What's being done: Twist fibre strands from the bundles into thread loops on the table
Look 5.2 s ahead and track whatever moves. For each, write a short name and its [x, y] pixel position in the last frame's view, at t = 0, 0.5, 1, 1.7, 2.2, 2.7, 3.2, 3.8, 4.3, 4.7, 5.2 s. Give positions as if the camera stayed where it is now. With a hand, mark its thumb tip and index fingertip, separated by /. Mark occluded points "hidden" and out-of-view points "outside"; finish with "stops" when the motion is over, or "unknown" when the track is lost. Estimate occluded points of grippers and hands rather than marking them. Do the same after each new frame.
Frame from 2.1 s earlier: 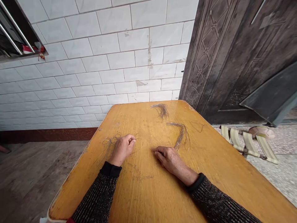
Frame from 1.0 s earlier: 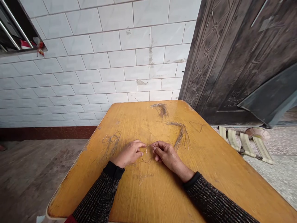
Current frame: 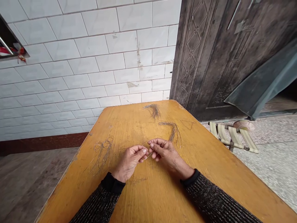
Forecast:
thin wire-like fibre strand: [149, 152] [152, 142] [154, 142] [162, 146] [161, 143] [162, 145] [162, 145] [161, 150] [162, 148] [157, 152] [156, 152]
left hand: [147, 150]/[147, 153] [142, 145]/[146, 147] [143, 149]/[142, 143] [139, 147]/[139, 152] [145, 151]/[145, 147] [144, 151]/[146, 153] [142, 148]/[142, 148] [142, 148]/[144, 149] [141, 146]/[144, 144] [143, 150]/[149, 147] [143, 149]/[147, 148]
right hand: [150, 144]/[150, 146] [155, 140]/[152, 145] [155, 141]/[151, 143] [161, 144]/[157, 149] [161, 140]/[157, 144] [158, 143]/[155, 148] [158, 142]/[155, 147] [156, 147]/[152, 151] [156, 143]/[158, 149] [153, 150]/[152, 152] [152, 149]/[156, 156]

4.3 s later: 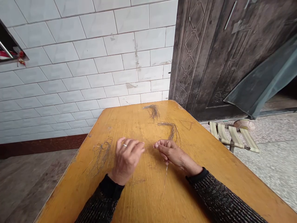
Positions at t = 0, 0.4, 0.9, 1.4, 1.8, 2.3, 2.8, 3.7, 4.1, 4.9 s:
thin wire-like fibre strand: [160, 149] [156, 153] [155, 153] [154, 154] [153, 155] [153, 154] [149, 156] [150, 157] [149, 159] [151, 156]
left hand: [140, 147]/[142, 145] [142, 151]/[148, 148] [142, 150]/[145, 149] [144, 150]/[147, 149] [143, 151]/[144, 154] [144, 152]/[148, 152] [140, 149]/[142, 152] [143, 150]/[144, 155] [142, 154]/[145, 156] [142, 150]/[144, 151]
right hand: [154, 144]/[156, 150] [152, 150]/[151, 153] [151, 150]/[154, 157] [148, 151]/[154, 158] [149, 153]/[154, 162] [152, 152]/[151, 157] [149, 157]/[149, 157] [146, 153]/[146, 159] [149, 161]/[148, 165] [147, 154]/[147, 156]

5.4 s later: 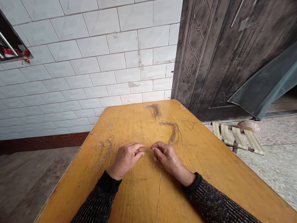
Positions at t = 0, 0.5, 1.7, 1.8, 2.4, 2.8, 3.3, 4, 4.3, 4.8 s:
thin wire-like fibre strand: [155, 152] [155, 150] [156, 153] [156, 153] [155, 152] [159, 151] [159, 153] [165, 151] [169, 148] [170, 146]
left hand: [142, 153]/[145, 148] [139, 147]/[137, 150] [158, 160]/[155, 163] [157, 157]/[155, 163] [157, 156]/[154, 164] [160, 162]/[157, 167] [162, 167]/[158, 166] [164, 174]/[158, 176] [165, 175]/[160, 177] [163, 170]/[157, 171]
right hand: [153, 149]/[152, 153] [154, 149]/[152, 153] [155, 148]/[154, 152] [155, 148]/[154, 152] [155, 148]/[154, 152] [160, 143]/[159, 146] [159, 145]/[159, 149] [168, 138]/[165, 140] [172, 134]/[169, 136] [174, 132]/[171, 134]

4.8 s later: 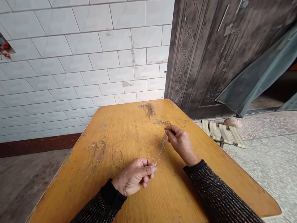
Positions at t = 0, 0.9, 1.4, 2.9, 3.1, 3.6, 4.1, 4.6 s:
thin wire-like fibre strand: [164, 144] [161, 141] [154, 136] hidden hidden hidden hidden hidden
thin wire-like fibre strand: [118, 157] [118, 157] [118, 157] [118, 157] [118, 157] [121, 162] [129, 157] [136, 152]
left hand: [157, 168]/[152, 169] [156, 166]/[150, 169] [156, 164]/[157, 171] [163, 219]/outside outside [159, 220]/outside [157, 209]/[159, 218] [121, 137]/[120, 136]
right hand: [167, 131]/[165, 132] [162, 130]/[160, 129] [152, 137]/[152, 143] [136, 156]/[139, 159] [126, 168]/[133, 168] [131, 165]/[132, 167] unknown

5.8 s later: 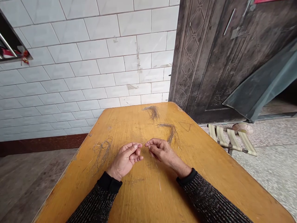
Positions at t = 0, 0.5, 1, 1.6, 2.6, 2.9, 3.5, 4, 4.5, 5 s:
thin wire-like fibre strand: [148, 147] [152, 152] [153, 143] [153, 144] [156, 152] [157, 151] [153, 156] [151, 153] [150, 155] [148, 152]
left hand: [139, 146]/[142, 146] [140, 148]/[143, 148] [140, 149]/[140, 151] [142, 153]/[142, 149] [137, 151]/[139, 153] [135, 151]/[136, 153] [144, 156]/[144, 156] [139, 150]/[141, 152] [142, 154]/[144, 157] [141, 152]/[144, 153]
right hand: [148, 148]/[146, 148] [150, 142]/[151, 145] [152, 139]/[153, 143] [152, 143]/[152, 148] [153, 148]/[154, 154] [155, 147]/[156, 153] [149, 151]/[149, 157] [150, 151]/[152, 155] [151, 154]/[150, 159] [149, 153]/[147, 157]

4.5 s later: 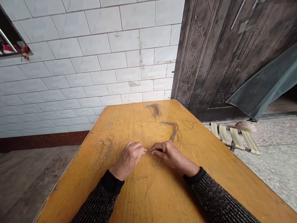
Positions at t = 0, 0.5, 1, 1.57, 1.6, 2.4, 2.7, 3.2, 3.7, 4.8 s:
thin wire-like fibre strand: [152, 152] [150, 150] [149, 149] [149, 151] [149, 151] [146, 156] [145, 156] [147, 156] [144, 158] [140, 161]
left hand: [145, 152]/[147, 154] [144, 149]/[146, 151] [141, 147]/[142, 148] [140, 147]/[143, 150] [140, 148]/[143, 150] [141, 148]/[143, 152] [140, 147]/[143, 150] [141, 143]/[142, 145] [141, 144]/[141, 148] [131, 137]/[131, 142]
right hand: [153, 152]/[152, 157] [151, 151]/[149, 155] [149, 147]/[150, 152] [153, 152]/[151, 155] [153, 153]/[150, 155] [149, 160]/[146, 160] [147, 159]/[144, 157] [144, 152]/[144, 156] [145, 159]/[144, 163] [143, 169]/[143, 171]

